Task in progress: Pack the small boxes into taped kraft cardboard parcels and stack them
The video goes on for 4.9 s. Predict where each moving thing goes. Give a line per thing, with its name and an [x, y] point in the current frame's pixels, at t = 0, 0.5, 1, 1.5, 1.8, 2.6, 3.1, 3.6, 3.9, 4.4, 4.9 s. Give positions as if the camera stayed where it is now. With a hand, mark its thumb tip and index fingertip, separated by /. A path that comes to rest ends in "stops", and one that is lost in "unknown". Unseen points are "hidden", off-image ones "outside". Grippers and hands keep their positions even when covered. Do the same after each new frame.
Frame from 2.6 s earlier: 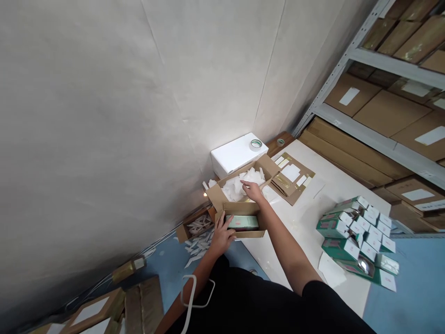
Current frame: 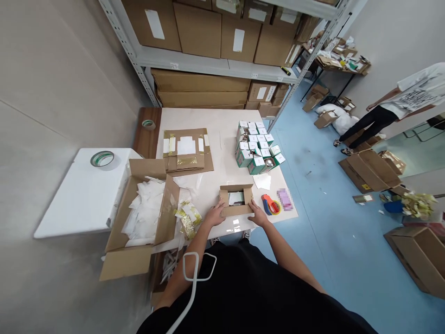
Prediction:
orange and blue tape dispenser: [270, 205] [270, 205] [270, 205] [270, 205] [270, 205] [269, 205] [259, 187] [249, 193] [248, 195] [246, 199] [244, 197]
left hand: [224, 217]/[226, 204] [226, 202]/[220, 188] [228, 203]/[229, 193] [234, 205]/[229, 195] [236, 204]/[229, 195] [236, 204]/[230, 195] [237, 204]/[231, 195] [233, 204]/[232, 194] [240, 187]/[241, 185] [244, 194]/[243, 194] [235, 189]/[235, 191]
right hand: [249, 217]/[247, 202] [250, 199]/[253, 196] [249, 199]/[256, 191] [256, 194]/[259, 182] [263, 193]/[264, 184] [264, 208]/[268, 206] [256, 194]/[258, 187] [248, 201]/[246, 196] [248, 204]/[246, 198] stops

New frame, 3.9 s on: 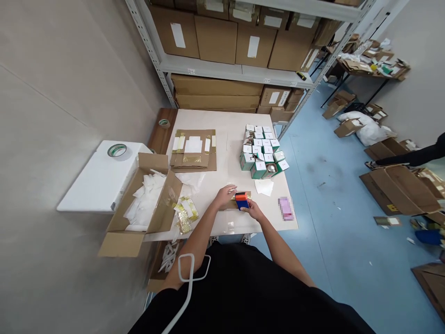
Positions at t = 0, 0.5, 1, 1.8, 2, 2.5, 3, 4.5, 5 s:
orange and blue tape dispenser: [242, 199] [240, 203] [239, 201] [238, 198] [238, 197] [238, 198] [237, 197] [265, 197] [268, 199]
left hand: [235, 191]/[237, 188] [237, 198]/[237, 197] [229, 192]/[229, 194] [213, 197]/[213, 198] [213, 198]/[213, 199] [218, 199]/[217, 201] [221, 202]/[215, 197] [226, 210]/[221, 193] [233, 201]/[227, 192]
right hand: [240, 209]/[240, 202] [238, 211]/[238, 203] [238, 208]/[239, 202] [237, 199]/[243, 199] [236, 199]/[242, 198] [236, 198]/[242, 198] [235, 198]/[242, 197] [265, 198]/[273, 198] [269, 200]/[275, 200]

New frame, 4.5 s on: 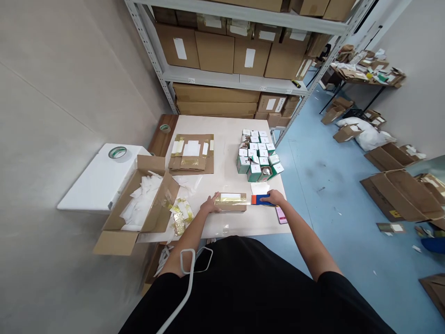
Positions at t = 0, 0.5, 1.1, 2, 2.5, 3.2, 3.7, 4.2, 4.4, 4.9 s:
small kraft cardboard box: [231, 202] [235, 202] [235, 202] [210, 201] [228, 202] [245, 201] [243, 200] [229, 199] [223, 200] [234, 204]
orange and blue tape dispenser: [260, 199] [264, 202] [262, 205] [215, 194] [232, 195] [257, 199] [271, 203] [240, 198] [225, 197] [233, 203]
left hand: [221, 212]/[217, 195] [228, 203]/[223, 194] [223, 197]/[219, 190] [207, 188]/[204, 187] [221, 191]/[217, 190] [239, 193]/[234, 191] [237, 191]/[233, 189] [215, 188]/[213, 189] [208, 190]/[209, 190] [224, 198]/[224, 199]
right hand: [260, 200]/[268, 200] [264, 202]/[270, 203] [261, 204]/[268, 207] [213, 195]/[222, 195] [229, 195]/[239, 192] [256, 199]/[265, 202] [271, 202]/[279, 206] [241, 197]/[248, 202] [226, 197]/[233, 200] [232, 203]/[240, 202]

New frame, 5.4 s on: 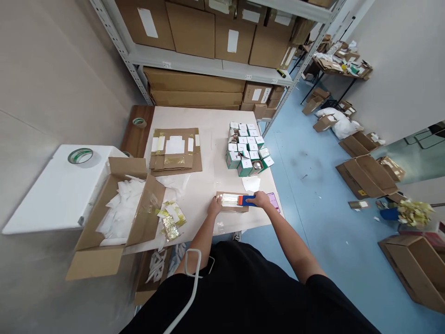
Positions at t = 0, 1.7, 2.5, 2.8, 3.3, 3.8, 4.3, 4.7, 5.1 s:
small kraft cardboard box: [232, 202] [215, 199] [214, 201] [217, 198] [222, 199] [221, 198] [220, 198] stops
orange and blue tape dispenser: [247, 200] [223, 198] [214, 196] [237, 195] [244, 197] [251, 197] [248, 201] [252, 204] [251, 206]
left hand: [220, 195]/[219, 197] [199, 193]/[196, 190] [201, 193]/[201, 190] [203, 193]/[203, 189] [209, 193]/[208, 189] stops
right hand: [246, 200]/[253, 200] [223, 199]/[232, 200] [213, 197]/[222, 193] [236, 195]/[245, 195] [244, 197]/[254, 197] [251, 196]/[260, 198] [244, 204]/[249, 201] [252, 208]/[252, 205] [225, 201]/[229, 193]

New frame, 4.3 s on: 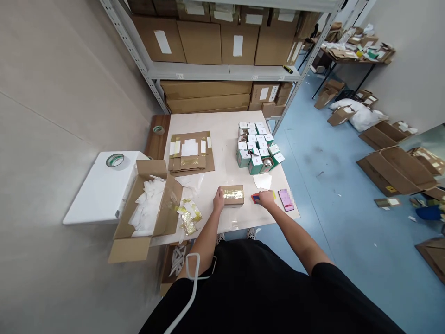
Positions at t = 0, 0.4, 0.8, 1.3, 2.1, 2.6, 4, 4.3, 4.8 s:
small kraft cardboard box: [232, 195] [231, 195] [230, 194] [232, 191] [233, 182] [231, 193] [235, 195] stops
left hand: [221, 190]/[220, 187] [220, 189]/[219, 187] [220, 188]/[219, 186] [219, 188]/[223, 185] [238, 195]/[234, 187] [235, 210]/[232, 200] [268, 174]/[262, 173] [268, 175]/[261, 174] [271, 187]/[266, 181]
right hand: [256, 200]/[261, 198] [264, 204]/[265, 202] [237, 198]/[241, 190] [243, 191]/[244, 186] [261, 190]/[263, 183] [264, 183]/[268, 186] [276, 188]/[274, 189] stops

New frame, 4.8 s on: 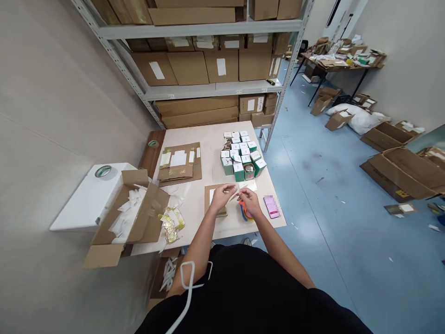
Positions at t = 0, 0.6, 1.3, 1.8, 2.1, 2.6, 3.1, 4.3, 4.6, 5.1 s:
white shipping label: [230, 190] [215, 199] [129, 220] [20, 297] outside [15, 322] [136, 207] [212, 203] stops
label backing paper strip: hidden hidden [174, 208] [98, 264] [95, 299] hidden hidden hidden hidden hidden
left hand: [237, 191]/[235, 186] [216, 195]/[219, 198] [117, 220]/[128, 224] outside/[28, 306] outside [13, 327]/[42, 314] [148, 216]/[142, 211] [206, 211]/[205, 211] [205, 211]/[205, 208] [208, 210]/[211, 204]
right hand: [239, 193]/[239, 194] [222, 197]/[224, 198] [178, 202]/[185, 204] [94, 263]/[105, 256] [92, 302]/[99, 294] [60, 287]/[77, 283] [139, 212]/[148, 214] [216, 211]/[217, 208] [216, 211]/[219, 210] [225, 207]/[229, 209]

